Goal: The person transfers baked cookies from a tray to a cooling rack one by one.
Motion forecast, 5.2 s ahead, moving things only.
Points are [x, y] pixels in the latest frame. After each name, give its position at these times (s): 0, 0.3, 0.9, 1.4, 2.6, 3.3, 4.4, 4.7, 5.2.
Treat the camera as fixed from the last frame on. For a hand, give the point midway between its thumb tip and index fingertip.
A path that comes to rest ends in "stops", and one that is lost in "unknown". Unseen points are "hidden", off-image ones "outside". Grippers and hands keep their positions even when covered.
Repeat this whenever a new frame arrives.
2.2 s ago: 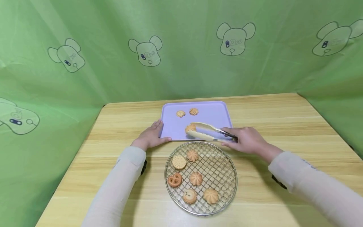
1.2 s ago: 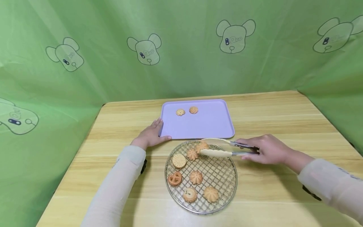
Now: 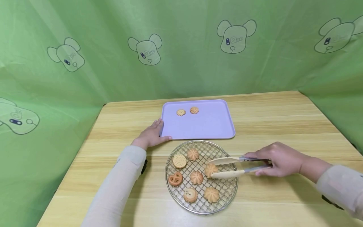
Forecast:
metal tongs with cream tips: [241, 168] [242, 169] [243, 169] [239, 161] [223, 136] [212, 123] [207, 117] stops
right hand: [257, 164] [257, 166] [258, 164] [254, 157] [238, 135] [229, 123] [222, 118] stops

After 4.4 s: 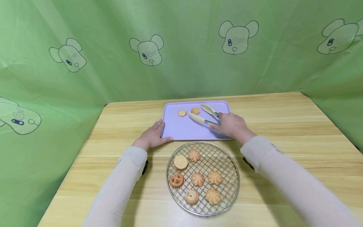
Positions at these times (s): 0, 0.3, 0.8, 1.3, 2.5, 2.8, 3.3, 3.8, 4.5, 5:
metal tongs with cream tips: [208, 118] [206, 117] [207, 117] [208, 118] [222, 123] [226, 127] [231, 135] [235, 143] [236, 153] [240, 156]
swirl cookie: [195, 111] [195, 111] [196, 111] [197, 111] [202, 116] [204, 121] [207, 131] [208, 141] [208, 154] [213, 159]
right hand: [223, 119] [220, 121] [221, 120] [223, 120] [239, 125] [244, 129] [249, 135] [252, 142] [252, 152] [255, 154]

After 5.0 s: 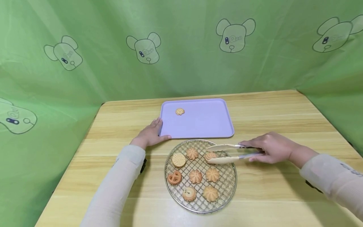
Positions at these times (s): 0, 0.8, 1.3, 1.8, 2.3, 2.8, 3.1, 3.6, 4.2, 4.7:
metal tongs with cream tips: [237, 154] [232, 146] [223, 140] [214, 135] [205, 128] [199, 123] [195, 121] [193, 118] stops
right hand: [252, 151] [247, 144] [237, 138] [227, 132] [219, 126] [214, 122] [211, 120] [208, 117] [207, 121] [206, 121]

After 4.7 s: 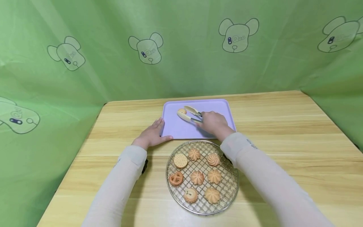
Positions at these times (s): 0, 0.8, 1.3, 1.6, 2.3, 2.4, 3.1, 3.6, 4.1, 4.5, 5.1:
metal tongs with cream tips: [193, 117] [196, 117] [202, 118] [207, 121] [219, 130] [221, 131] [228, 139] [231, 142] [231, 144] [231, 143] [226, 138]
scalloped cookie with dark specks: [182, 112] [183, 111] [186, 112] [189, 115] [197, 126] [199, 127] [202, 138] [205, 143] [205, 146] stops
right hand: [208, 122] [211, 118] [218, 119] [223, 122] [237, 131] [238, 132] [244, 139] [247, 140] [246, 142] [246, 141] [242, 137]

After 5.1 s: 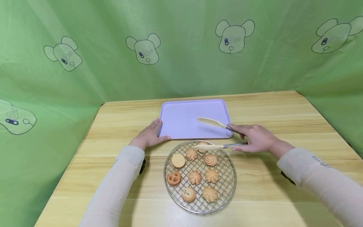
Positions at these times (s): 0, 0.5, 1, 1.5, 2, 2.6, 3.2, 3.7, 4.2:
metal tongs with cream tips: [223, 138] [220, 131] [219, 126] [224, 119] [235, 115] [248, 114] [250, 116] [251, 117] hidden
right hand: [238, 137] [234, 131] [233, 127] [240, 121] [249, 117] [259, 117] [260, 119] [260, 120] unknown

